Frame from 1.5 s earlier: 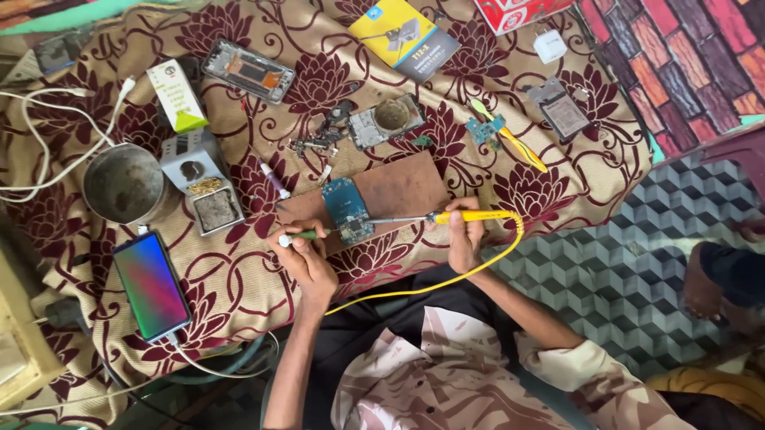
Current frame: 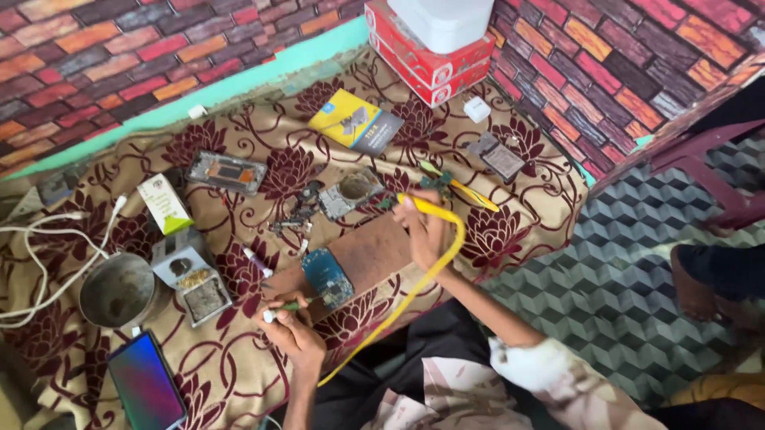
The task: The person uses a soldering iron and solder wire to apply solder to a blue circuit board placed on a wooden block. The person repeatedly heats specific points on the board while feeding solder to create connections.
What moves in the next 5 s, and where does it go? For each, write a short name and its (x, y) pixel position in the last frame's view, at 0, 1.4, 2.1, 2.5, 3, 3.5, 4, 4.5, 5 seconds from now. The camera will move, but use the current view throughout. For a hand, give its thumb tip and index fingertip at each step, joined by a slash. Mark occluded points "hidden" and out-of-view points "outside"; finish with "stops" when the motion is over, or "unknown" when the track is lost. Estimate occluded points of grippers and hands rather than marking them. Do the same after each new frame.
yellow soldering iron: (409, 201) (428, 263) (427, 271) (426, 269) (425, 269) (420, 263) (396, 263) (382, 264) (370, 250)
left hand: (281, 311)/(284, 305) (286, 315)/(287, 305) (286, 316)/(287, 307) (286, 313)/(287, 304) (283, 312)/(286, 304) (289, 307)/(291, 300) (294, 302)/(295, 296) (295, 306)/(296, 297) (296, 305)/(301, 298)
right hand: (408, 203)/(408, 198) (434, 263)/(426, 258) (432, 266)/(425, 263) (432, 265)/(424, 264) (430, 265)/(423, 263) (423, 257)/(422, 257) (387, 260)/(406, 261) (364, 265)/(389, 270) (359, 250)/(363, 253)

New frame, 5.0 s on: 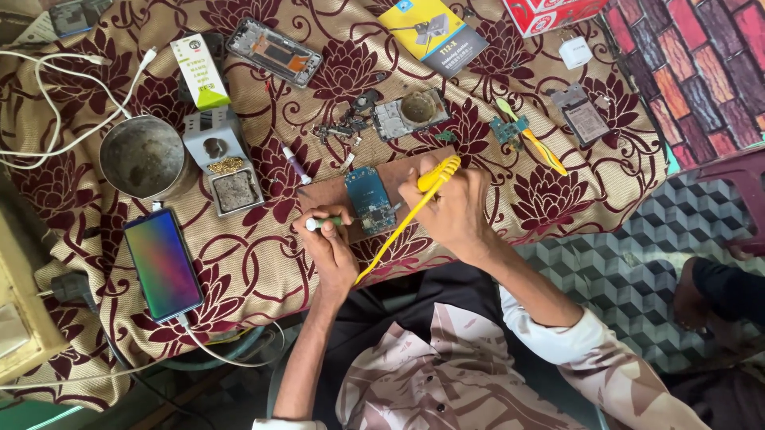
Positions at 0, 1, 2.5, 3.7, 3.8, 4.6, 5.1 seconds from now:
yellow soldering iron: (426, 183) (439, 194) (468, 131) (462, 204) (459, 206) (457, 210) (450, 206)
green screwdriver with white cap: (331, 221) (334, 220) (325, 222) (315, 225) (315, 225) (319, 224) (325, 223)
left hand: (326, 221)/(330, 215) (331, 220)/(334, 214) (319, 224)/(319, 218) (311, 227)/(311, 218) (313, 229)/(312, 220) (316, 225)/(315, 219) (321, 224)/(322, 217)
right hand: (413, 181)/(417, 184) (425, 188)/(437, 189) (468, 131)/(468, 124) (477, 202)/(462, 199) (475, 205)/(460, 202) (462, 206)/(456, 206) (447, 201)/(459, 204)

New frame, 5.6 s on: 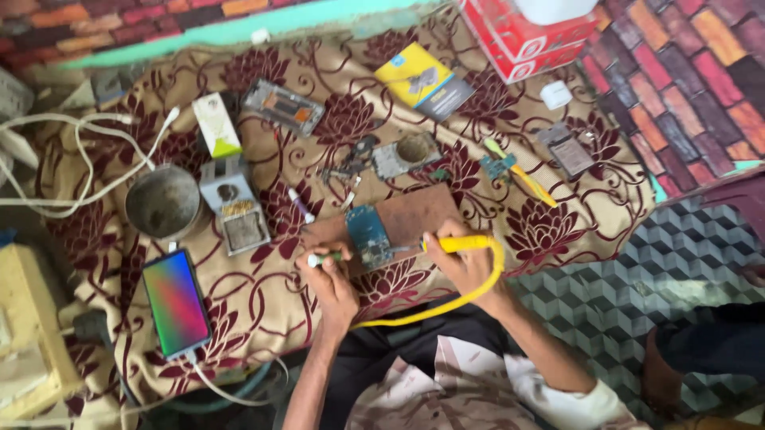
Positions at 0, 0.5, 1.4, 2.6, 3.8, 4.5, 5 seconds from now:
yellow soldering iron: (442, 245) (462, 170) (470, 229) (458, 255) (474, 238) (470, 249) (468, 251)
right hand: (427, 240)/(443, 247) (465, 165)/(464, 173) (485, 229)/(474, 226) (464, 250)/(458, 247) (487, 237)/(477, 236) (479, 244)/(470, 241) (474, 247)/(468, 244)

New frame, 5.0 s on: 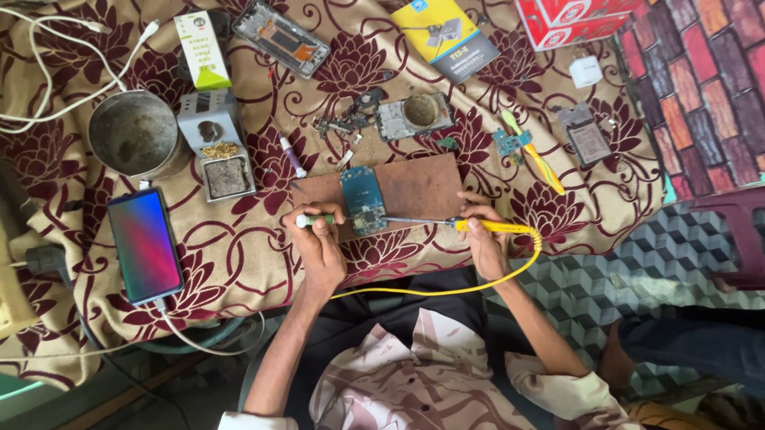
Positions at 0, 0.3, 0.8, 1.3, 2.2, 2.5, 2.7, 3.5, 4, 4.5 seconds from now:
yellow soldering iron: (465, 225) (462, 230) (456, 218) (414, 172) (426, 171) (432, 184) (440, 192) (464, 176) (459, 190) (461, 196)
green screwdriver with white cap: (322, 220) (323, 218) (326, 214) (324, 207) (321, 204) (319, 202) (316, 202) (323, 204) (320, 209) (328, 214)
left hand: (319, 219)/(320, 213) (319, 218)/(319, 211) (322, 212)/(324, 206) (318, 204)/(321, 199) (318, 201)/(318, 195) (318, 199)/(315, 195) (318, 197)/(316, 192) (329, 200)/(321, 192) (323, 206)/(318, 198) (330, 211)/(324, 209)
right hand: (472, 222)/(466, 217) (465, 228)/(462, 224) (453, 220)/(455, 211) (397, 186)/(416, 177) (399, 177)/(416, 154) (409, 189)/(429, 195) (436, 202)/(439, 188) (488, 166)/(476, 166) (474, 173)/(465, 175) (478, 181)/(471, 186)

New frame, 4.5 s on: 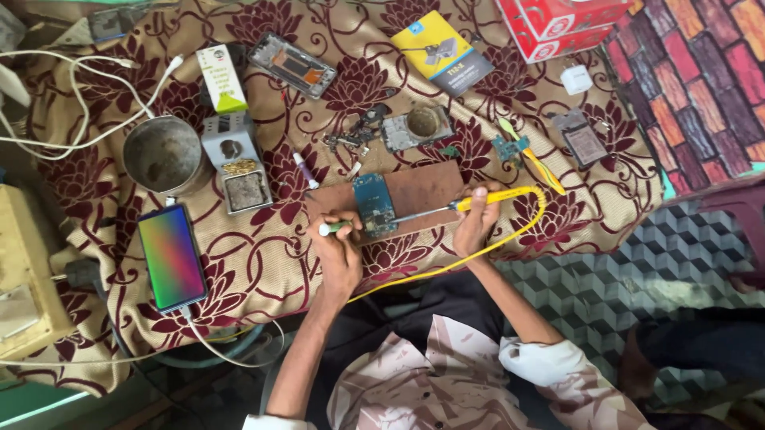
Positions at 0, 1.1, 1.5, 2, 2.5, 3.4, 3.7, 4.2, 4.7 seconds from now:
yellow soldering iron: (466, 203) (464, 215) (445, 221) (443, 206) (470, 159) (482, 182) (471, 215) (467, 224) (466, 225)
right hand: (482, 189)/(476, 193) (474, 202)/(474, 205) (433, 211)/(443, 209) (424, 202)/(437, 200) (471, 155)/(475, 158) (501, 170)/(487, 175) (486, 207)/(475, 209) (478, 218)/(466, 219) (478, 220)/(467, 219)

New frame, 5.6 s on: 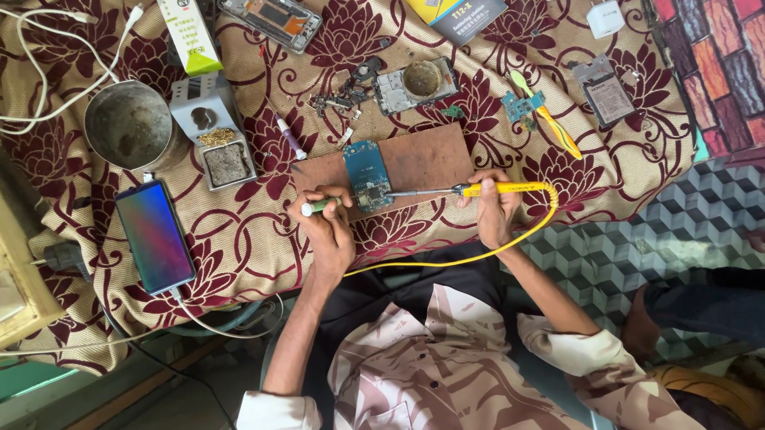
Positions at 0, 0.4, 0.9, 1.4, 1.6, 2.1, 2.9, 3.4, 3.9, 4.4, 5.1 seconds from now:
yellow soldering iron: (472, 189) (471, 187) (471, 188) (471, 188) (471, 188) (471, 185) (471, 185) (479, 180) (461, 182) (469, 97) (474, 107)
green screwdriver with white cap: (323, 205) (323, 206) (322, 206) (323, 207) (324, 205) (325, 202) (326, 203) (323, 203) (317, 198) (318, 188) (322, 188)
left hand: (331, 201)/(323, 196) (332, 201)/(323, 196) (332, 202)/(323, 198) (332, 202)/(324, 197) (332, 200)/(325, 195) (332, 198)/(326, 194) (335, 198)/(326, 194) (332, 201)/(324, 193) (326, 196)/(317, 191) (325, 185)/(319, 181) (330, 185)/(323, 181)
right hand: (487, 182)/(473, 184) (483, 178)/(472, 182) (482, 177)/(472, 183) (483, 178)/(472, 183) (482, 176)/(471, 182) (480, 176)/(470, 182) (481, 176)/(472, 180) (498, 170)/(481, 173) (473, 172)/(461, 175) (473, 90)/(465, 95) (475, 113)/(473, 98)

